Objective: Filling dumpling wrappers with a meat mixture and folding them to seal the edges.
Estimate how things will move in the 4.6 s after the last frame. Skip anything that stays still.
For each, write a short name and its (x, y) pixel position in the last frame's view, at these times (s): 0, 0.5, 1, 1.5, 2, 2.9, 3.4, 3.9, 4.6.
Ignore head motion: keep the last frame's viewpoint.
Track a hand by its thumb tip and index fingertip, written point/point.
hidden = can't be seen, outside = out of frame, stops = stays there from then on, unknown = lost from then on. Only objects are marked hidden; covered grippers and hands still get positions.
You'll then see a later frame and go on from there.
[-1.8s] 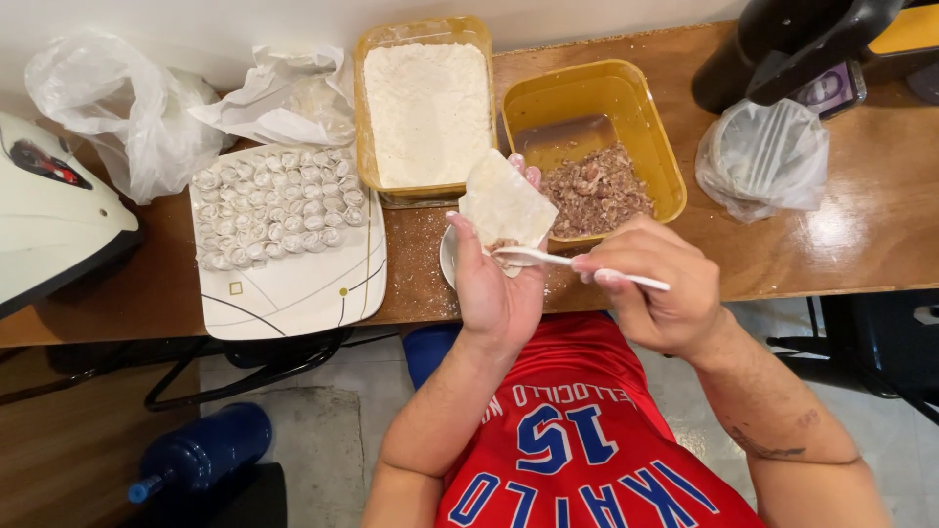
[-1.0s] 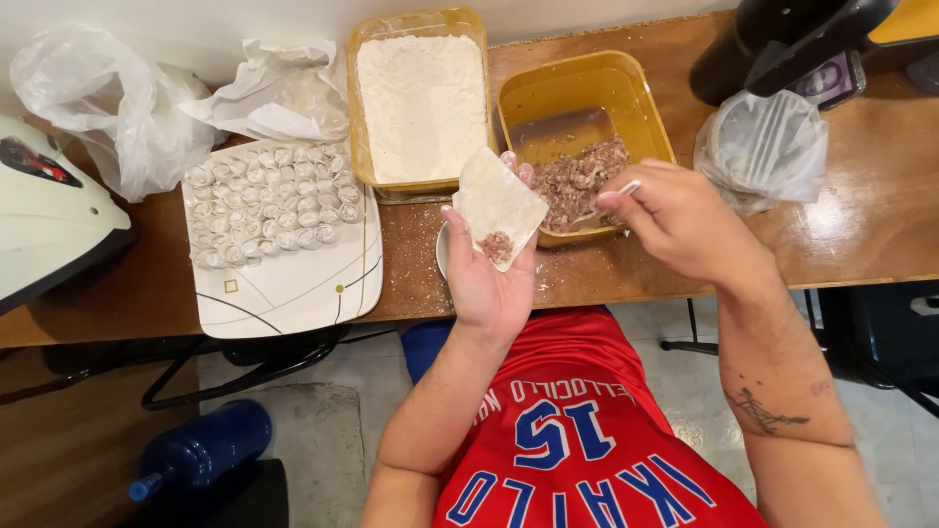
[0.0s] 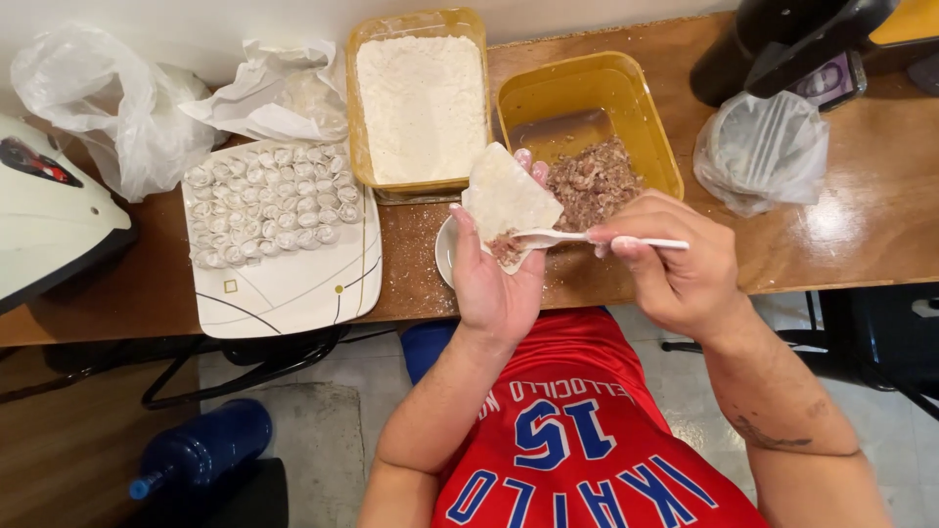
white plastic spoon: (594, 238) (603, 234) (657, 183) (617, 220) (622, 224) (631, 231) stops
dumpling wrapper with meat filling: (508, 207) (510, 207) (503, 208) (514, 207) (501, 196) (511, 186) (498, 184) stops
left hand: (453, 207)/(493, 164) (525, 246)/(506, 159) (471, 232)/(496, 158) (483, 226)/(513, 159) (477, 214)/(502, 146) (494, 202)/(516, 154) (472, 205)/(493, 133) (473, 206)/(498, 135) (462, 199)/(507, 143)
right hand: (612, 231)/(590, 235) (630, 217)/(603, 225) (685, 187)/(661, 180) (604, 233)/(602, 201) (588, 196)/(597, 189) (536, 229)/(539, 211) (593, 186)/(588, 174) (581, 194)/(587, 171) (504, 256)/(524, 247)

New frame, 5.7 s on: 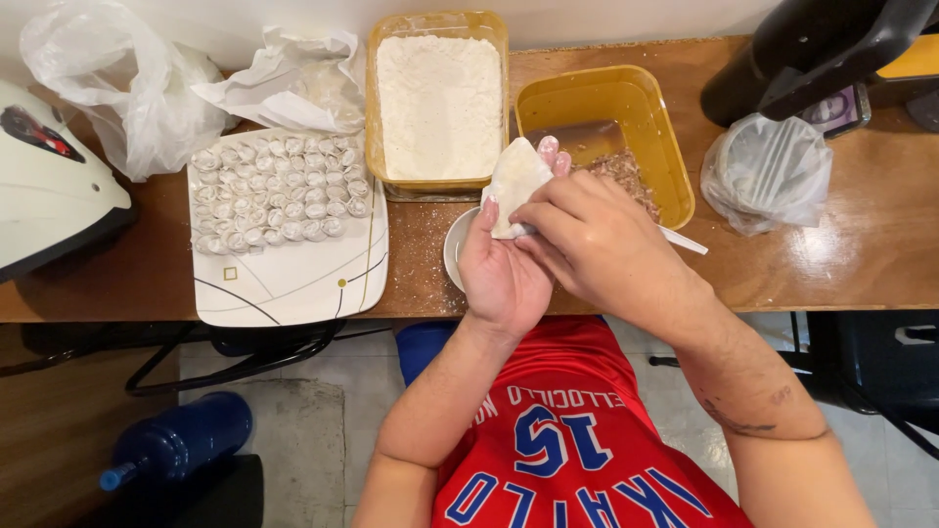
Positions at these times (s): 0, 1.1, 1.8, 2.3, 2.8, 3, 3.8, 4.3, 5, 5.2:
dumpling wrapper with meat filling: (515, 188) (508, 199) (490, 214) (492, 217) (490, 220) (486, 221) (486, 223) (512, 223) (515, 218) (506, 222)
left hand: (492, 199)/(531, 160) (464, 205)/(526, 146) (427, 205)/(516, 143) (420, 212)/(524, 147) (416, 225)/(514, 148) (411, 228)/(507, 149) (475, 246)/(508, 155) (500, 233)/(510, 183) (491, 230)/(462, 184) (489, 233)/(440, 188)
right hand: (518, 241)/(521, 222) (518, 244)/(515, 216) (523, 235)/(511, 228) (514, 233)/(515, 222) (511, 234)/(517, 222) (508, 230)/(504, 212) (520, 216)/(511, 204) (538, 205)/(560, 158) (546, 203)/(578, 158) (538, 216)/(568, 185)

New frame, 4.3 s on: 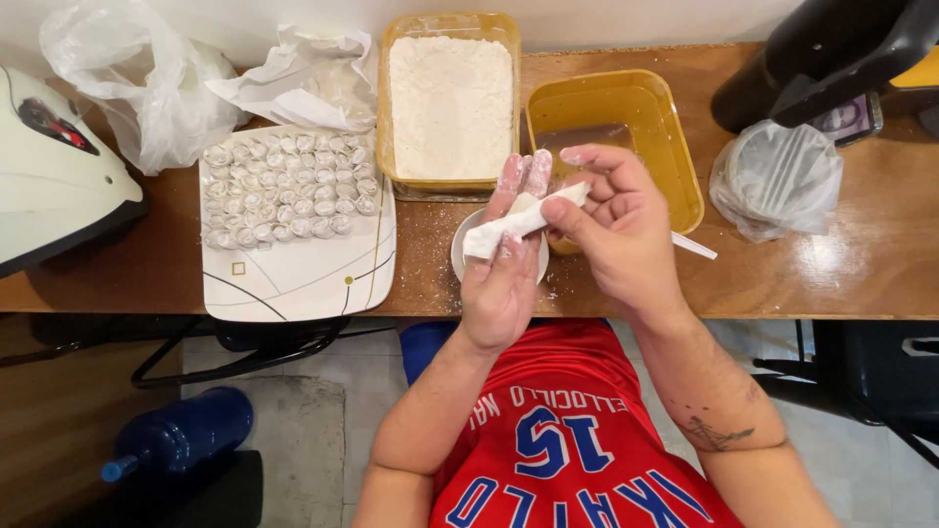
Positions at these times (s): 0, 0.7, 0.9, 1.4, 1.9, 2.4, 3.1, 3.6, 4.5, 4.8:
dumpling wrapper with meat filling: (524, 219) (527, 213) (517, 218) (538, 214) (534, 215) (533, 236) (534, 231) (539, 218) (520, 234) (523, 237)
left hand: (512, 228)/(523, 178) (503, 225)/(474, 179) (501, 228)/(453, 182) (509, 235)/(474, 181) (516, 234)/(469, 180) (510, 249)/(466, 214) (519, 242)/(475, 217) (531, 252)/(488, 219) (498, 236)/(463, 184) (501, 238)/(467, 184)
right hand: (550, 201)/(573, 155) (558, 200)/(591, 155) (549, 212)/(582, 181) (565, 189)/(597, 138) (548, 201)/(586, 152) (581, 199)/(553, 179) (546, 247)/(541, 207) (552, 216)/(548, 192) (528, 255)/(546, 206) (528, 258)/(542, 207)

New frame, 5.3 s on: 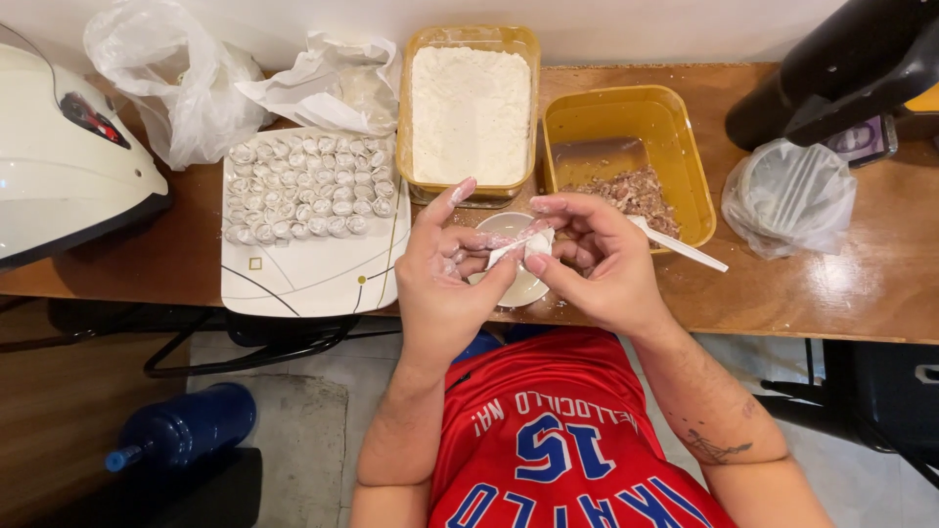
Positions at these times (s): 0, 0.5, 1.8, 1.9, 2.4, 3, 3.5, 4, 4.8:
dumpling wrapper with meat filling: (534, 246) (513, 247) (454, 220) (469, 224) (503, 249) (506, 255) (529, 260) (517, 251) (488, 142)
left hand: (511, 252)/(462, 181) (505, 252)/(479, 201) (471, 243)/(418, 187) (486, 249)/(435, 187) (517, 272)/(468, 194) (512, 265)/(461, 191) (537, 293)/(484, 207) (515, 266)/(498, 203) (498, 154)/(493, 144)
right hand: (531, 260)/(543, 198) (502, 263)/(499, 230) (518, 244)/(510, 235) (543, 244)/(539, 225) (557, 283)/(550, 253) (511, 285)/(540, 220) (531, 276)/(558, 203) (546, 261)/(541, 220) (795, 206)/(788, 188)

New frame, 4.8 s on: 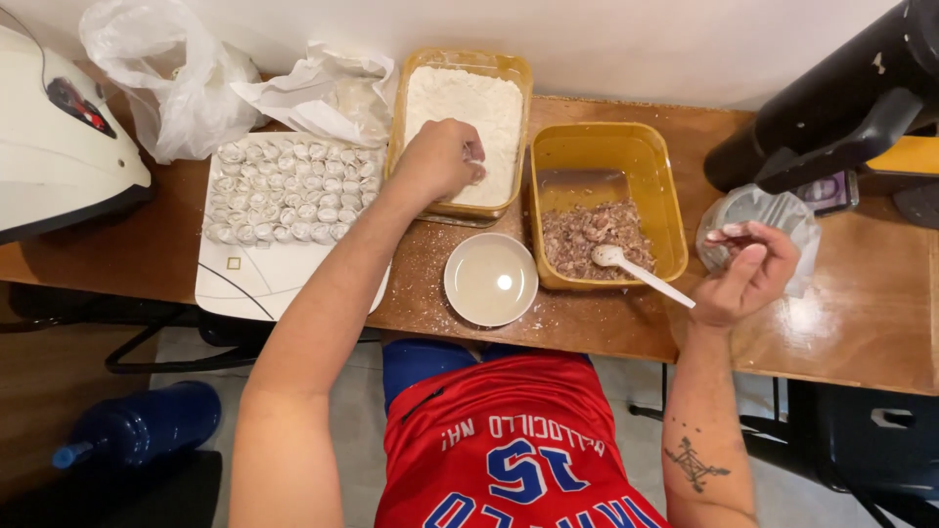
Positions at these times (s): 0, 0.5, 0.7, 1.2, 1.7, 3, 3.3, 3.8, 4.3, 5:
dumpling wrapper with meat filling: (474, 160) (467, 177) (467, 153) (471, 155) (482, 141) (388, 135) (343, 228) (352, 231) (360, 234) (360, 234)
left hand: (483, 172)/(479, 162) (463, 187)/(471, 164) (462, 159)/(472, 135) (466, 168)/(473, 146) (489, 149)/(494, 145) (388, 155)/(404, 130) (338, 239)/(352, 228) (370, 236)/(381, 183) (679, 282)/(735, 242) (351, 180)/(336, 138)
right hand: (757, 246)/(752, 229) (740, 254)/(723, 234) (739, 254)/(720, 235) (736, 253)/(715, 237) (723, 250)/(705, 234) (712, 252)/(701, 236) (709, 252)/(698, 235) (710, 250)/(699, 234) (717, 249)/(715, 225) (713, 253)/(703, 241)

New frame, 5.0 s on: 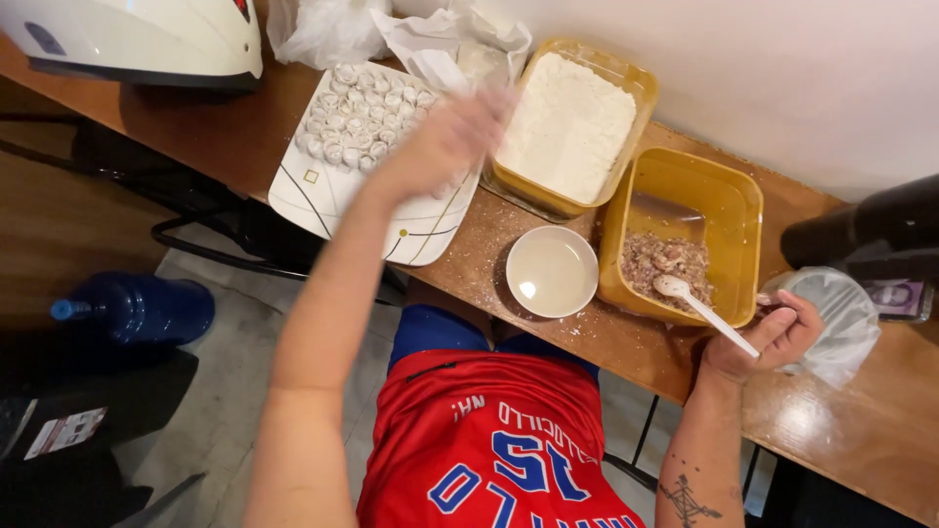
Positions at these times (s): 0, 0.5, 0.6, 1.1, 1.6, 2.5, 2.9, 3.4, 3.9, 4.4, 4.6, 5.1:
plain dumpling wrapper: hidden hidden hidden hidden hidden hidden hidden hidden hidden (494, 60) (493, 55) outside
left hand: (478, 129)/(474, 86) (294, 148)/(257, 104) (306, 164)/(267, 115) (353, 175)/(299, 98) (388, 185)/(338, 87) (435, 201)/(418, 97) (454, 91)/(456, 61) (487, 91)/(499, 76) (472, 79)/(483, 81) (485, 79)/(478, 79) (481, 64)/(477, 59) outside
right hand: (791, 313)/(782, 299) (784, 314)/(776, 302) (783, 314)/(775, 301) (782, 314)/(773, 298) (781, 314)/(773, 300) (782, 309)/(772, 297) (786, 310)/(775, 296) (784, 310)/(774, 295) (784, 306)/(773, 293) (783, 306)/(773, 292) (781, 305)/(771, 292) (771, 285)/(767, 273)

